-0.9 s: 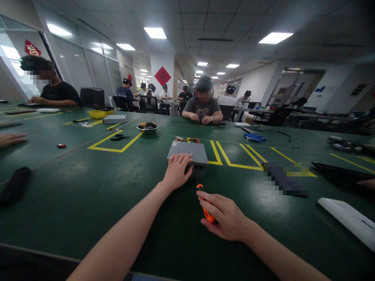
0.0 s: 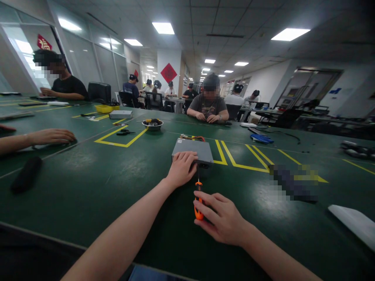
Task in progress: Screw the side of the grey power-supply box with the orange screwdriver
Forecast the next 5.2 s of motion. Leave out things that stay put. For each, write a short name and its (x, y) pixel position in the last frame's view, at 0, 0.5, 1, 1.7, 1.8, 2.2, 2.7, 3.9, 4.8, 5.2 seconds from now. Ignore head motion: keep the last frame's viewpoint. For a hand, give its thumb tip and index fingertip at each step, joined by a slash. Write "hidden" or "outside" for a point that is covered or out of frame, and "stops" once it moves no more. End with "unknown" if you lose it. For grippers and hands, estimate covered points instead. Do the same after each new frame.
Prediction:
right hand: (199, 219)/(195, 205) (200, 218)/(194, 208) (198, 219)/(195, 210) (195, 220)/(195, 212) (196, 220)/(190, 208) (195, 220)/(199, 210) (197, 221)/(198, 207) (199, 221)/(193, 204) stops

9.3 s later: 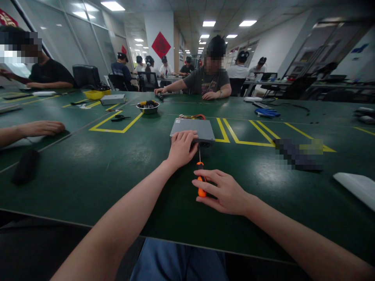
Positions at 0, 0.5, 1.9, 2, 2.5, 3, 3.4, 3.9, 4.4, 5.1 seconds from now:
orange and black screwdriver: (201, 175) (203, 173) (202, 176) (202, 175) (221, 174) (225, 171) (226, 170) (215, 174) stops
right hand: (199, 199)/(194, 184) (200, 197)/(196, 183) (199, 199)/(198, 184) (198, 199)/(197, 183) (219, 193)/(215, 186) (224, 182)/(222, 183) (225, 181)/(222, 182) (216, 196)/(208, 183) (213, 198)/(210, 182) (213, 197)/(216, 185)

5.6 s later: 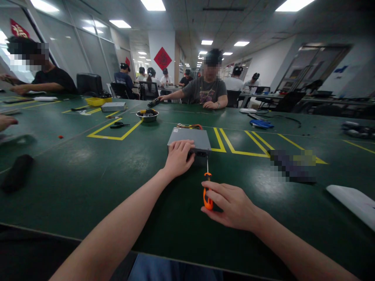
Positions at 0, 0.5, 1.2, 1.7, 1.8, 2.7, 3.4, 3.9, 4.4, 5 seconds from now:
orange and black screwdriver: (208, 186) (210, 186) (210, 186) (207, 187) (205, 185) (194, 185) (197, 185) (197, 185) (198, 185) (202, 184)
left hand: (193, 155)/(194, 149) (193, 155)/(195, 149) (193, 155)/(194, 149) (192, 155)/(195, 149) (192, 155)/(194, 149) (191, 151)/(196, 145) (188, 149)/(192, 151) (187, 149)/(189, 151) (187, 150)/(194, 147) (193, 153)/(195, 143)
right hand: (206, 209)/(205, 197) (210, 208)/(205, 194) (208, 210)/(205, 195) (208, 206)/(201, 194) (207, 205)/(200, 193) (192, 212)/(187, 196) (192, 210)/(194, 195) (197, 209)/(190, 195) (194, 209)/(195, 198) (200, 207)/(201, 193)

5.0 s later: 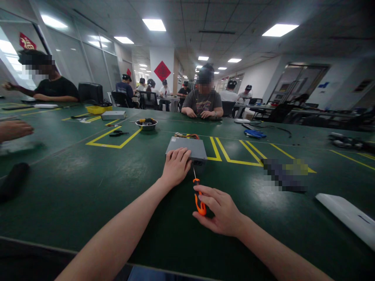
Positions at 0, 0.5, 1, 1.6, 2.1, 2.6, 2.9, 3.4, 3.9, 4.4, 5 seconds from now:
orange and black screwdriver: (198, 192) (197, 192) (198, 193) (217, 191) (214, 188) (216, 187) (218, 186) (217, 188) (213, 190) (215, 188) (210, 192)
right hand: (196, 215)/(198, 201) (195, 215)/(196, 201) (193, 217)/(197, 199) (217, 203)/(211, 193) (214, 201)/(209, 190) (216, 200)/(211, 190) (219, 198)/(213, 189) (217, 198)/(211, 190) (209, 207)/(208, 196) (215, 203)/(213, 193) (209, 213)/(209, 203)

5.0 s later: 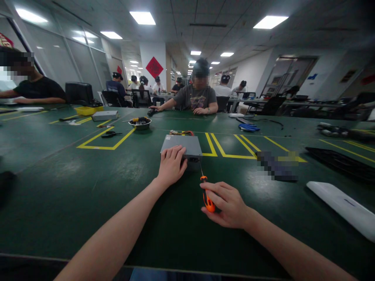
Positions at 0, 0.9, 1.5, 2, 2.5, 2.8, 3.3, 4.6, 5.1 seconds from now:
orange and black screwdriver: (206, 189) (203, 189) (206, 189) (205, 190) (204, 190) (204, 189) (205, 189) (205, 189) (198, 190)
right hand: (205, 209)/(204, 199) (203, 210)/(199, 197) (208, 210)/(201, 198) (204, 212)/(203, 198) (205, 212)/(201, 197) (205, 212)/(201, 196) (206, 217)/(199, 198) (203, 210)/(204, 198) (198, 209)/(194, 199)

